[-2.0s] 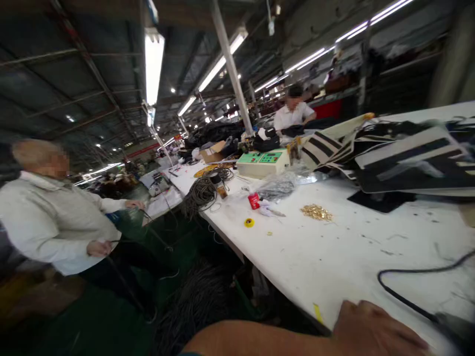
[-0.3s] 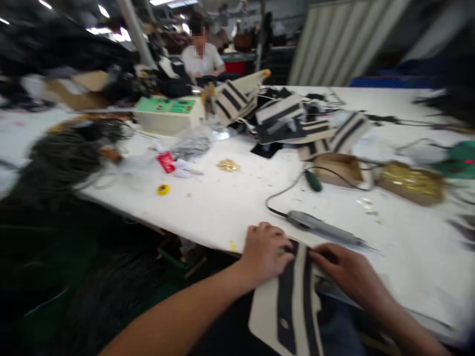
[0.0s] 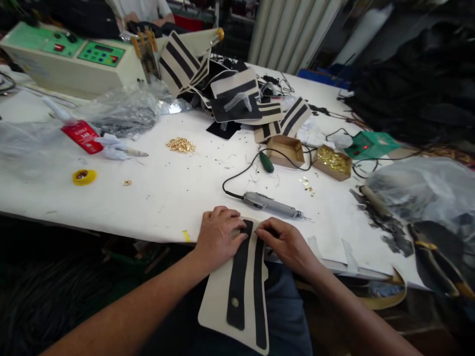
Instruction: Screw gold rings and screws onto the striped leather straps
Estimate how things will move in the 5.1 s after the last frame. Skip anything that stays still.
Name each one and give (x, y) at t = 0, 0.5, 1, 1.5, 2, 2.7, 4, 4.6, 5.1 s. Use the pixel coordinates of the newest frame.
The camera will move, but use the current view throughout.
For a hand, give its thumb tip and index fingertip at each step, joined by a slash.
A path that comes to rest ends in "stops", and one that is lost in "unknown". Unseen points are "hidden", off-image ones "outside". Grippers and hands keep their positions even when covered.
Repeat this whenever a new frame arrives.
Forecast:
grey corded electric screwdriver: (273, 206) (273, 206) (273, 206) (273, 206) (273, 206) (270, 205) (292, 202) (280, 203) (260, 199)
right hand: (257, 230)/(257, 236) (247, 229)/(248, 236) (247, 230)/(247, 233) (244, 229)/(248, 231) (246, 230)/(247, 230) (268, 211)/(269, 200) (248, 212)/(254, 212) (241, 214)/(248, 215) (237, 213)/(245, 220)

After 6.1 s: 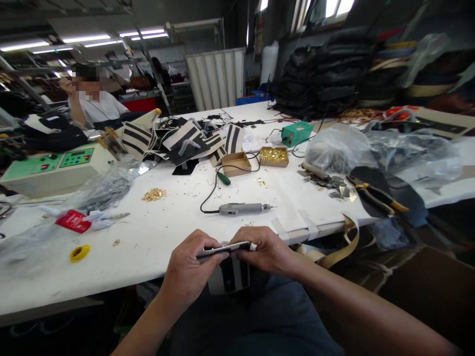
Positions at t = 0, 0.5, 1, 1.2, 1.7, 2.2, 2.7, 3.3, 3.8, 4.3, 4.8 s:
striped leather panel with strap: (227, 265) (211, 274) (201, 245) (204, 252) (205, 255) (206, 258) (214, 262) (209, 264) stops
left hand: (220, 251)/(216, 248) (193, 263)/(212, 262) (210, 267)/(221, 276) (208, 267)/(220, 281) (207, 265)/(219, 273) (204, 263)/(219, 267) (204, 270)/(217, 264) (196, 256)/(207, 250) (202, 270)/(213, 261) (200, 268)/(211, 261) (201, 266)/(212, 260)
right hand: (233, 255)/(228, 248) (229, 294)/(217, 280) (220, 271)/(210, 263) (223, 274)/(217, 271) (221, 274)/(219, 271) (223, 275)/(218, 269) (237, 255)/(236, 237) (239, 260)/(236, 250) (212, 267)/(217, 264) stops

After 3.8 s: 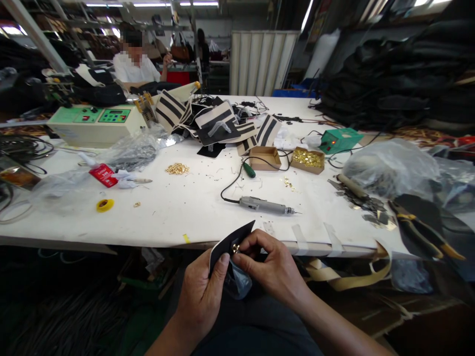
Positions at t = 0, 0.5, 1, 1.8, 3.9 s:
striped leather panel with strap: (232, 253) (230, 253) (232, 252) (234, 261) (358, 281)
right hand: (236, 256)/(242, 255) (235, 254)/(241, 256) (235, 256)/(242, 257) (237, 250)/(239, 246) (415, 336)/(370, 317)

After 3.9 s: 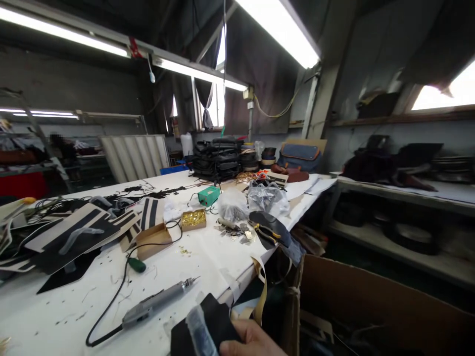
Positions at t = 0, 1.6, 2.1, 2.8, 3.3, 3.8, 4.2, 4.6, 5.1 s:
striped leather panel with strap: (73, 237) (55, 231) (36, 298) outside hidden hidden outside outside outside
right hand: (230, 350)/(226, 355) (56, 237)/(64, 232) (12, 286)/(27, 279) unknown

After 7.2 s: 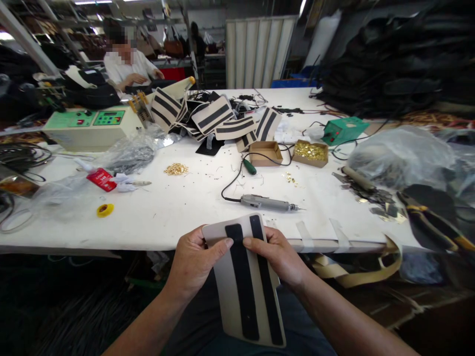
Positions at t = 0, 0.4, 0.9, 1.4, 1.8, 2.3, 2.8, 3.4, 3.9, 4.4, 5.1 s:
striped leather panel with strap: (247, 279) (230, 282) (233, 264) (228, 256) (232, 257) (233, 252) (236, 247) (234, 257) (236, 256) stops
left hand: (231, 241)/(227, 234) (228, 248)/(227, 243) (230, 222)/(228, 217) (227, 223)/(226, 213) (230, 223)/(233, 219) (232, 224)/(234, 220) (231, 224)/(232, 220) (231, 223)/(233, 218) stops
right hand: (244, 240)/(241, 243) (239, 250)/(244, 255) (234, 222)/(236, 224) (235, 223)/(239, 224) (235, 224)/(241, 223) (253, 215)/(256, 215) (310, 190)/(308, 188) (305, 186)/(305, 190) (303, 183)/(303, 185) (232, 218)/(232, 223) (231, 218)/(231, 222)

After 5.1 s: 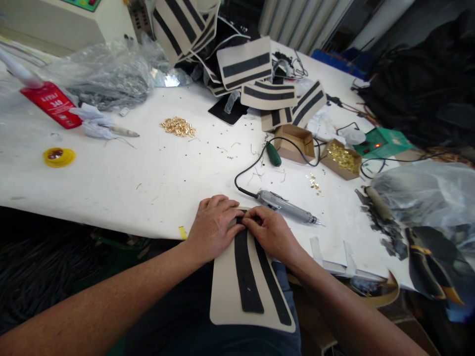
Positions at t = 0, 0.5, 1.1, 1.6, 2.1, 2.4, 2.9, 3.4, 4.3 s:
striped leather panel with strap: (249, 272) (248, 269) (243, 265) (243, 269) (245, 275) (245, 276) (248, 278) (248, 277) (252, 257)
grey corded electric screwdriver: (286, 207) (286, 207) (284, 206) (331, 183) (300, 190) (303, 190) (292, 190) (292, 191) (291, 172)
right hand: (245, 220)/(245, 224) (245, 221)/(245, 222) (283, 214)/(286, 204) (325, 189)/(300, 190) (260, 200)/(263, 209) (262, 201)/(264, 208) (245, 206)/(252, 213) (246, 204)/(253, 210) (288, 192)/(282, 190)

